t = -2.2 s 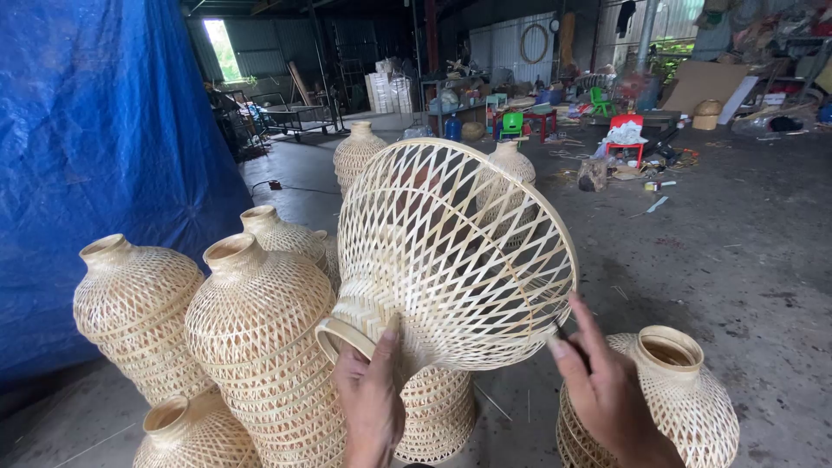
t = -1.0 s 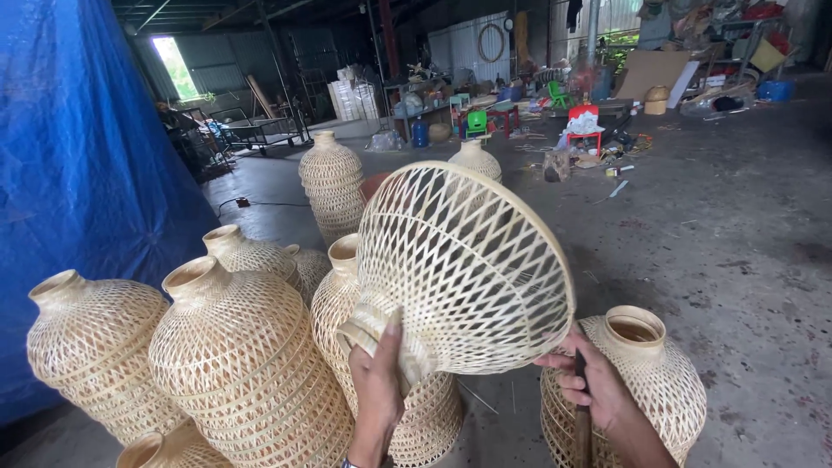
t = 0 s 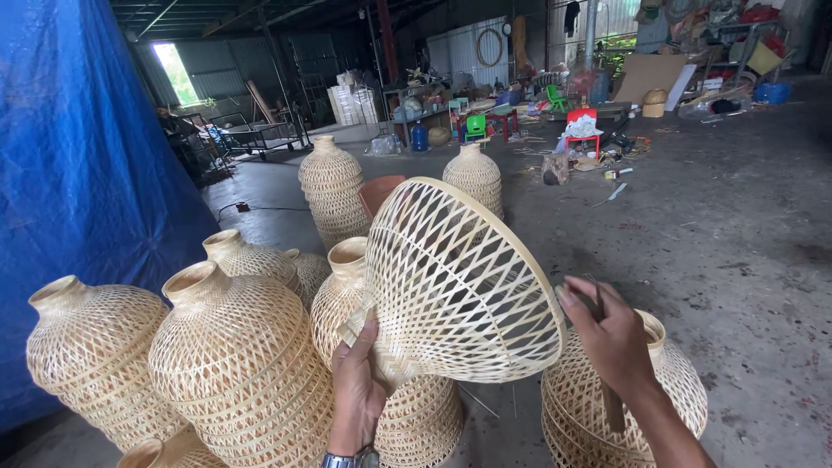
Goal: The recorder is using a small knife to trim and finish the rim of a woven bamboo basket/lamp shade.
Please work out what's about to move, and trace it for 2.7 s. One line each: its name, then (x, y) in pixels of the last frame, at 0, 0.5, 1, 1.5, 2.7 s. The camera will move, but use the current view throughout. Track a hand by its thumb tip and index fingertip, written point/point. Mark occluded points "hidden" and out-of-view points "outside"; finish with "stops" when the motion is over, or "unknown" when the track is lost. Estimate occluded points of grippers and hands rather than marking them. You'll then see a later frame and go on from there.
woven bamboo lamp shade: (455, 286) (454, 284) (455, 257) (458, 237) (461, 276)
small knife with wooden handle: (610, 387) (601, 379) (592, 379) (585, 379) (652, 339)
left hand: (369, 323)/(377, 309) (371, 326)/(382, 311) (363, 298)/(368, 292) (372, 311)/(378, 297) (376, 315)/(389, 304)
right hand: (567, 298)/(569, 282) (532, 295)/(530, 284) (554, 308)/(556, 295) (593, 298)/(548, 319) (535, 311)/(544, 283)

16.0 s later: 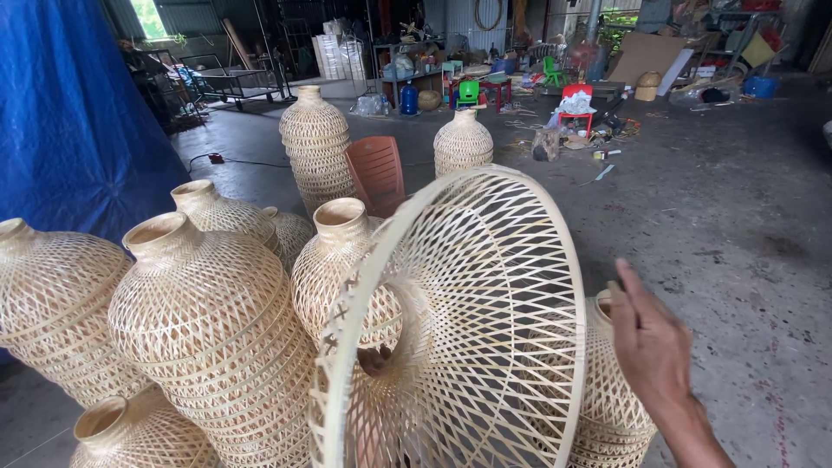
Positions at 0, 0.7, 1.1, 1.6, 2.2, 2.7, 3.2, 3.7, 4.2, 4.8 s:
woven bamboo lamp shade: hidden (474, 289) (475, 253) (479, 263) (479, 269) (479, 274) (481, 275) stops
small knife with wooden handle: (616, 296) (631, 401) (643, 389) (640, 386) (618, 366) (614, 362) (616, 362) (619, 368) (620, 369) (613, 385)
right hand: (614, 295)/(614, 272) (590, 318)/(585, 306) (648, 289)/(606, 311) (572, 366)/(580, 300) (544, 343)/(565, 274) (544, 337)/(542, 286) (536, 332)/(543, 273) (534, 331)/(529, 281) (532, 347)/(522, 296) (543, 352)/(519, 314)

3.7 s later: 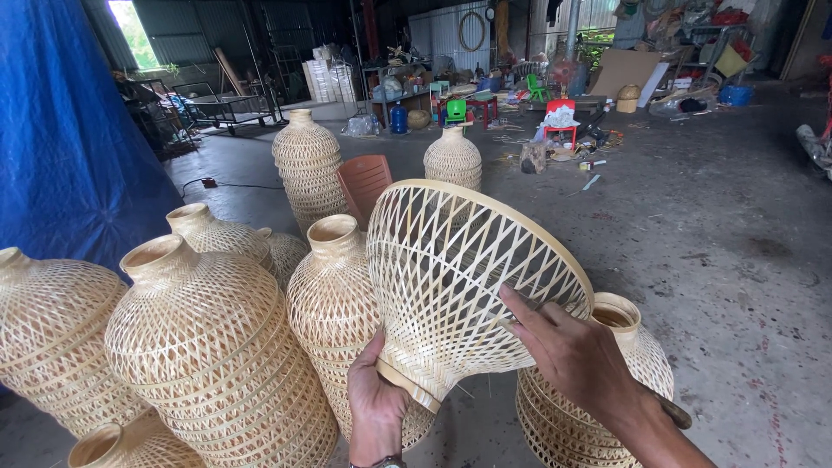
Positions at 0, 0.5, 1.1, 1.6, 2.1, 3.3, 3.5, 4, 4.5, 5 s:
woven bamboo lamp shade: (468, 285) (464, 285) (465, 289) (461, 290) (456, 290) (460, 297) (465, 292) (484, 293) (483, 267) (496, 271)
small knife with wooden handle: (598, 365) (600, 367) (596, 383) (577, 366) (560, 351) (641, 412) (603, 422) (592, 428) (581, 434) (595, 424)
left hand: (377, 333)/(394, 317) (375, 336)/(391, 320) (377, 338)/(393, 322) (375, 340)/(389, 326) (372, 340)/(387, 324) (371, 336)/(388, 321) (377, 321)/(390, 309) (400, 302)/(407, 290) (419, 310)/(425, 295) (453, 324)/(458, 314)
right hand: (517, 334)/(509, 286) (516, 350)/(504, 301) (528, 355)/(503, 318) (559, 320)/(549, 291) (541, 351)/(547, 299) (639, 338)/(646, 314) (603, 397)/(593, 384) unknown

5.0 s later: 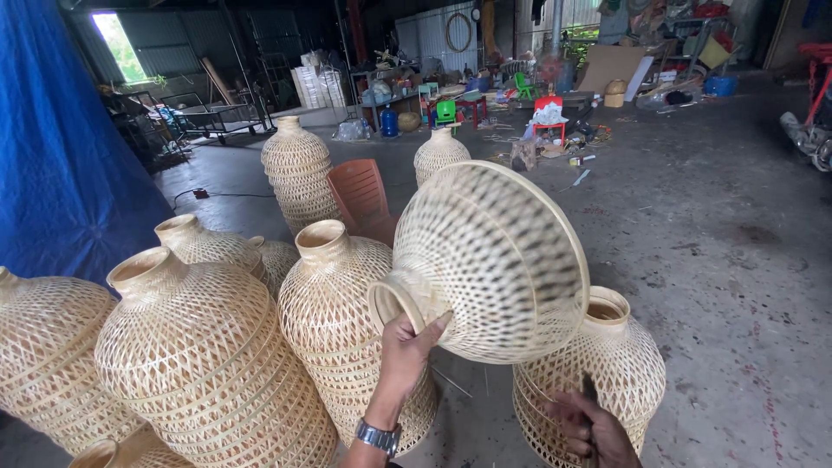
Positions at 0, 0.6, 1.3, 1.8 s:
woven bamboo lamp shade: (484, 266) (484, 271) (486, 321) (467, 330)
small knife with wooden handle: (590, 413) (597, 402) (564, 370) (559, 318)
left hand: (443, 321)/(448, 311) (455, 340)/(460, 336) (475, 374)/(478, 373) (481, 392)/(475, 393)
right hand: (580, 390)/(559, 394) (579, 383)/(564, 384) (524, 385)/(508, 343) (500, 318)/(514, 299)

